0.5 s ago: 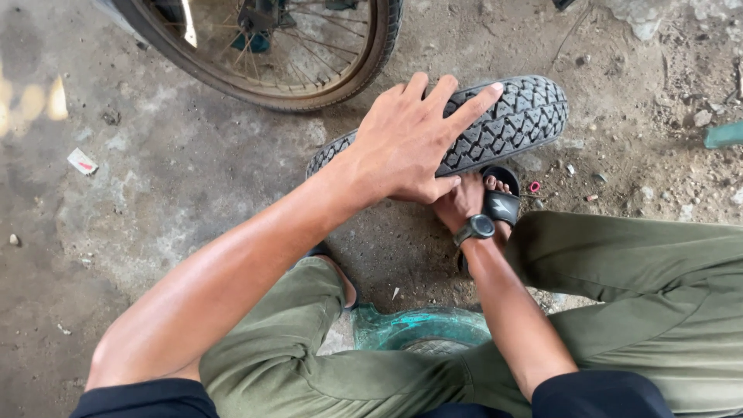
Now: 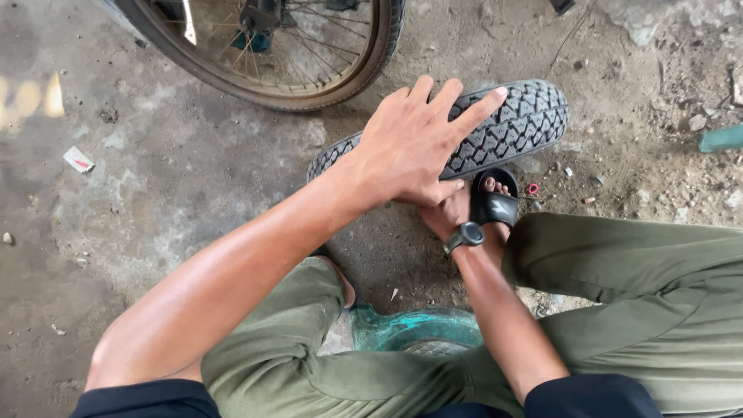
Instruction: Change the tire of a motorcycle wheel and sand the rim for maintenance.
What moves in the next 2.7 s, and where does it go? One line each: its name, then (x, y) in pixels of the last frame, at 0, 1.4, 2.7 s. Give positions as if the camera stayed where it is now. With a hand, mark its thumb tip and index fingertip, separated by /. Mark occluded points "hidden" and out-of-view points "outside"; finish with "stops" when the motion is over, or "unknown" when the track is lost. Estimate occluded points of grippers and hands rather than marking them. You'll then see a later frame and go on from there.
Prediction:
right hand: (432, 195)/(437, 195) (427, 203)/(443, 185) (451, 186)/(455, 194)

